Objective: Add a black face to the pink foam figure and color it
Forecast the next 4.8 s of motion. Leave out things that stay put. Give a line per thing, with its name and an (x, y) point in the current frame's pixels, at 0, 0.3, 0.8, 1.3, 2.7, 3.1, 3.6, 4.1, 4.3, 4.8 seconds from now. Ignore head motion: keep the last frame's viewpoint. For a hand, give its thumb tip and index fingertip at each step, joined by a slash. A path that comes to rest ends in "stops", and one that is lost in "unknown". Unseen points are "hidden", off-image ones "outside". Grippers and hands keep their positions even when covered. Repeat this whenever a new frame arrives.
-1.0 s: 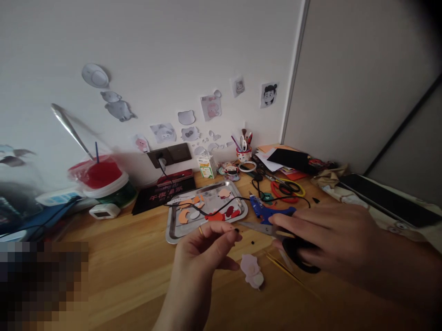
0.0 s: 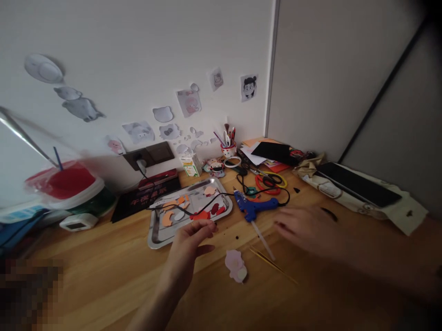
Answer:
yellow tweezers: (264, 260) (264, 260) (252, 238) (248, 237) (242, 234) (242, 233) (242, 234) (224, 240) (230, 240) (235, 257)
small black foam dot: (215, 223) (219, 226) (222, 229) (221, 230) (218, 228) (219, 228) (220, 228) (211, 229) (215, 226) (215, 222)
left hand: (215, 223)/(214, 225) (218, 226)/(218, 229) (222, 228)/(223, 234) (219, 228)/(221, 233) (217, 227)/(218, 233) (218, 228)/(218, 234) (217, 228)/(219, 232) (232, 241)/(232, 250) (233, 242)/(234, 249) (227, 237)/(234, 244)
right hand: (274, 229)/(277, 236) (272, 258)/(265, 260) (258, 241)/(252, 241) (255, 240)/(250, 242) (249, 236)/(248, 239) (251, 235)/(248, 239) (251, 234)/(249, 240) (234, 244)/(229, 250) (236, 243)/(233, 250) (235, 244)/(228, 255)

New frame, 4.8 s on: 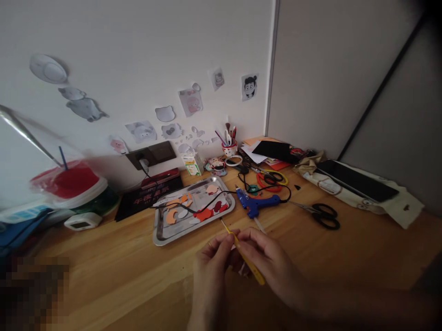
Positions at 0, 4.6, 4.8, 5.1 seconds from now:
yellow tweezers: (242, 251) (218, 235) (215, 233) (210, 247)
blue hot glue gun: (254, 202) hidden (279, 205) (260, 193)
small black foam dot: (221, 219) (222, 220) (219, 218) (217, 230)
left hand: (233, 233)/(239, 239) (219, 236)/(216, 249) (217, 235)/(213, 248) (212, 249)/(209, 257)

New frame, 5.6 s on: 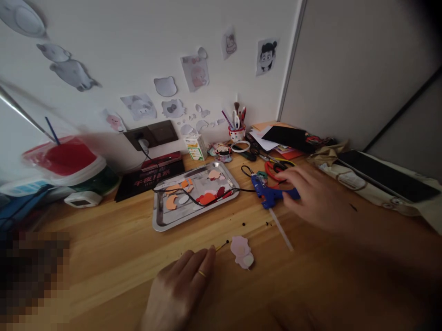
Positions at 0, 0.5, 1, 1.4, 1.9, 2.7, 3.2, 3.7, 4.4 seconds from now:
yellow tweezers: (218, 248) (224, 244) (227, 245) (228, 246) (228, 247) (228, 247) (231, 238) (234, 226) (238, 225)
small black foam dot: (227, 242) (233, 240) (236, 241) stops
left hand: (204, 270)/(217, 255) (213, 267)/(222, 251) (217, 268)/(225, 253) (216, 268)/(224, 252) (215, 269)/(224, 253) (216, 268)/(225, 254) (213, 265)/(222, 251) (231, 222)/(234, 221) (240, 266)/(233, 243)
right hand: (286, 197)/(274, 184) (259, 274)/(249, 266) (258, 273)/(247, 260) (257, 273)/(246, 260) (258, 272)/(247, 261) (257, 271)/(246, 260) (258, 271)/(247, 260) (238, 244)/(231, 232) (233, 231)/(234, 235)

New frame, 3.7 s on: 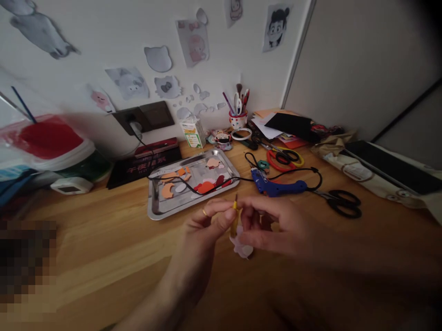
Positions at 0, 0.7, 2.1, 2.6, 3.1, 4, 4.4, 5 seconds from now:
yellow tweezers: (235, 216) (240, 214) (236, 219) (239, 216) (247, 205) (252, 182) (193, 188) (210, 193)
left hand: (232, 211)/(236, 210) (239, 255)/(232, 232) (238, 251)/(231, 237) (238, 251)/(232, 236) (238, 252)/(232, 237) (259, 197)/(253, 187) (202, 193)/(203, 190) (224, 201)/(221, 202)
right hand: (241, 236)/(233, 222) (234, 221)/(234, 225) (232, 226)/(233, 229) (235, 222)/(235, 225) (243, 212)/(243, 216) (249, 186)/(241, 188) (248, 214)/(247, 219) (245, 197)/(245, 202)

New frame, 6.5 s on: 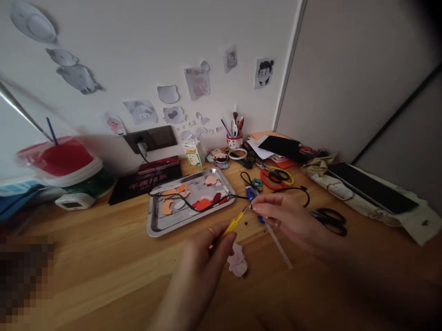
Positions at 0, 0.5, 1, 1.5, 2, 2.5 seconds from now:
left hand: (234, 232)/(238, 229) (225, 237)/(231, 222) (226, 237)/(232, 222) (225, 237)/(230, 223) (227, 236)/(229, 224) (222, 235)/(227, 226)
right hand: (251, 206)/(249, 206) (251, 209)/(246, 208) (251, 209)/(246, 209) (251, 210)/(248, 209) (250, 210)/(248, 210) (270, 194)/(265, 190)

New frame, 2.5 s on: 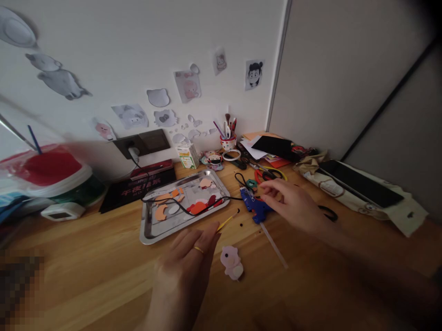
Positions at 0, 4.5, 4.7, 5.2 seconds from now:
yellow tweezers: (224, 224) (203, 246) stops
tiny black foam piece: (238, 211) (211, 216) stops
left hand: (215, 239)/(220, 229) (203, 256)/(213, 256) stops

